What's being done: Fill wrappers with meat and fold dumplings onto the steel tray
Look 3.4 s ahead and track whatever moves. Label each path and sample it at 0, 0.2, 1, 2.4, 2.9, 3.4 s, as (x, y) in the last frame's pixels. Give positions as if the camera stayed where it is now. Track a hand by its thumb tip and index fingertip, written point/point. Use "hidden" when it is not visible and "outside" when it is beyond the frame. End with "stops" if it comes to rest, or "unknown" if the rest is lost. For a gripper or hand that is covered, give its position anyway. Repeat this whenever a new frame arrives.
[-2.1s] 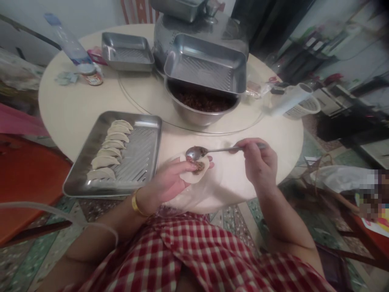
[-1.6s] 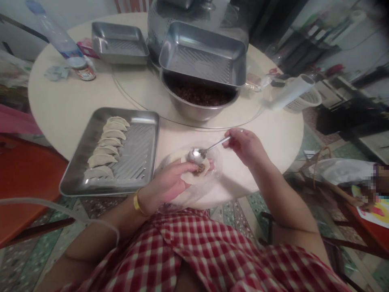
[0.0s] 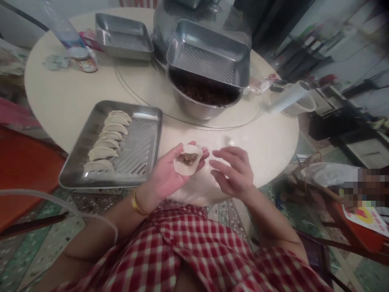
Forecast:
left hand: (185, 145)/(196, 143) (187, 148)/(199, 144) (183, 144)/(202, 145) (173, 137)/(202, 142) (176, 139)/(199, 141) (178, 139)/(202, 142)
right hand: (214, 169)/(207, 165) (243, 145)/(237, 138) (272, 131)/(258, 128) (253, 149)/(240, 141) (257, 135)/(247, 133) (224, 181)/(208, 163)

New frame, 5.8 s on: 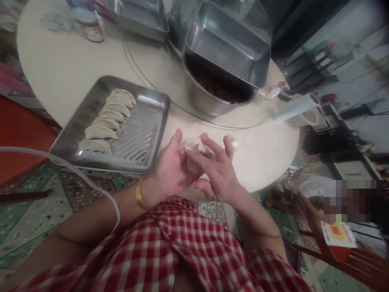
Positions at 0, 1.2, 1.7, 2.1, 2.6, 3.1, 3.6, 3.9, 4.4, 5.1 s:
dumpling wrapper with meat filling: (194, 152) (200, 157) (203, 163) (200, 159) (201, 160) (201, 160) (202, 160) (200, 158) (197, 154) (196, 152)
left hand: (184, 131)/(211, 136) (185, 130)/(208, 134) (191, 137)/(216, 141) (191, 136)/(216, 138) (195, 142)/(216, 141) (192, 138)/(215, 140) (191, 136)/(215, 140) (189, 135)/(211, 139) (185, 133)/(205, 135) (183, 132)/(202, 133)
right hand: (195, 187)/(186, 155) (212, 189)/(207, 186) (221, 179)/(208, 175) (213, 173)/(202, 167) (202, 178)/(195, 162) (219, 170)/(203, 152) (224, 173)/(209, 162) (228, 167)/(214, 149) (211, 168)/(209, 143) (210, 172)/(213, 142)

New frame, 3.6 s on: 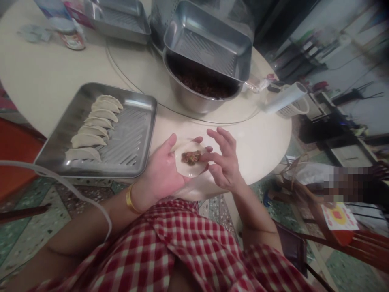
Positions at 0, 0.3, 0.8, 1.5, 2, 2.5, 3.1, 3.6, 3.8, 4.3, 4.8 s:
dumpling wrapper with meat filling: (191, 158) (190, 157) (186, 153) (185, 151) (186, 154) (186, 154) (191, 158) (184, 154) (185, 153) (195, 159) (196, 164)
left hand: (178, 135)/(203, 137) (176, 135)/(199, 137) (172, 133)/(193, 133) (170, 132)/(190, 132) (173, 133)/(195, 134) (173, 134)/(195, 133) (174, 133)/(201, 137) (165, 129)/(193, 132) (167, 129)/(194, 132) (178, 134)/(204, 140) (178, 135)/(207, 142)
right hand: (212, 169)/(199, 160) (215, 163)/(201, 146) (199, 166)/(194, 141) (198, 169)/(197, 140) (202, 166)/(193, 158) (202, 174)/(192, 164) (199, 175)/(196, 177) (223, 163)/(223, 170) (230, 168)/(229, 175) (212, 185)/(217, 181) (197, 178)/(200, 179)

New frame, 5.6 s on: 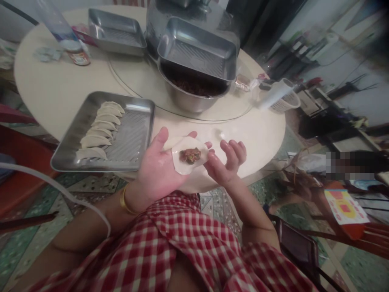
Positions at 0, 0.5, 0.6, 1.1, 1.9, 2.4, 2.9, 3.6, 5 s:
dumpling wrapper with meat filling: (190, 156) (192, 158) (193, 160) (193, 158) (187, 147) (187, 149) (191, 140) (180, 145) (179, 144)
left hand: (168, 127)/(198, 134) (174, 131)/(202, 137) (176, 132)/(203, 139) (186, 140)/(206, 141) (196, 145)/(203, 135) (193, 148)/(194, 131) (174, 141)/(182, 131) (169, 144)/(173, 147) (171, 147)/(171, 146)
right hand: (208, 152)/(202, 157) (192, 170)/(189, 170) (189, 174)/(188, 175) (204, 161)/(202, 160) (203, 145)/(206, 124) (187, 158)/(183, 145) (193, 145)/(192, 135) (180, 151)/(177, 139) (180, 143)/(179, 141)

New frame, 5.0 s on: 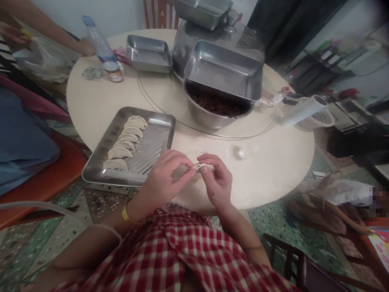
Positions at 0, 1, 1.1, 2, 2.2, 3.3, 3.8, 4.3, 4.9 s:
dumpling wrapper with meat filling: (201, 168) (197, 169) (195, 171) (196, 167) (195, 168) (189, 167) (188, 162) (190, 163) (193, 165)
left hand: (192, 171)/(193, 169) (185, 171)/(188, 175) (184, 170)/(187, 173) (189, 173)/(193, 166) (186, 169)/(190, 168) (190, 166)/(194, 153) (192, 167)/(194, 154) (194, 166)/(189, 154) (197, 168)/(193, 164)
right hand: (202, 167)/(200, 165) (196, 170)/(196, 167) (194, 172)/(193, 168) (196, 166)/(196, 164) (193, 168)/(194, 156) (189, 174)/(191, 147) (195, 174)/(197, 142) (208, 171)/(206, 163) (208, 165)/(205, 164)

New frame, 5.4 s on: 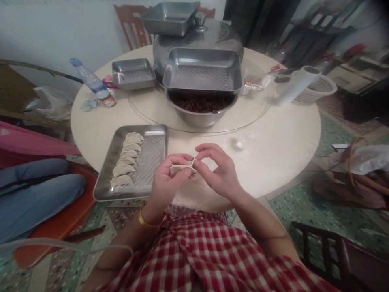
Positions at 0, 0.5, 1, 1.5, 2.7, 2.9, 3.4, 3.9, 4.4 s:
dumpling wrapper with meat filling: (184, 167) (185, 168) (188, 167) (191, 168) (195, 169) (195, 167) (194, 167) (189, 169) (188, 174)
left hand: (190, 169)/(187, 166) (189, 167)/(189, 162) (191, 164)/(192, 162) (192, 167)/(193, 164) (201, 169)/(199, 168) (201, 166)/(198, 167) (200, 163)/(195, 164) (197, 166)/(192, 166) (185, 167)/(194, 162)
right hand: (195, 161)/(196, 163) (193, 172)/(192, 168) (208, 170)/(205, 161) (205, 170)/(203, 168) (208, 171)/(204, 171) (208, 173)/(205, 166) (210, 173)/(206, 171) (202, 173)/(197, 165) (196, 172)/(191, 161)

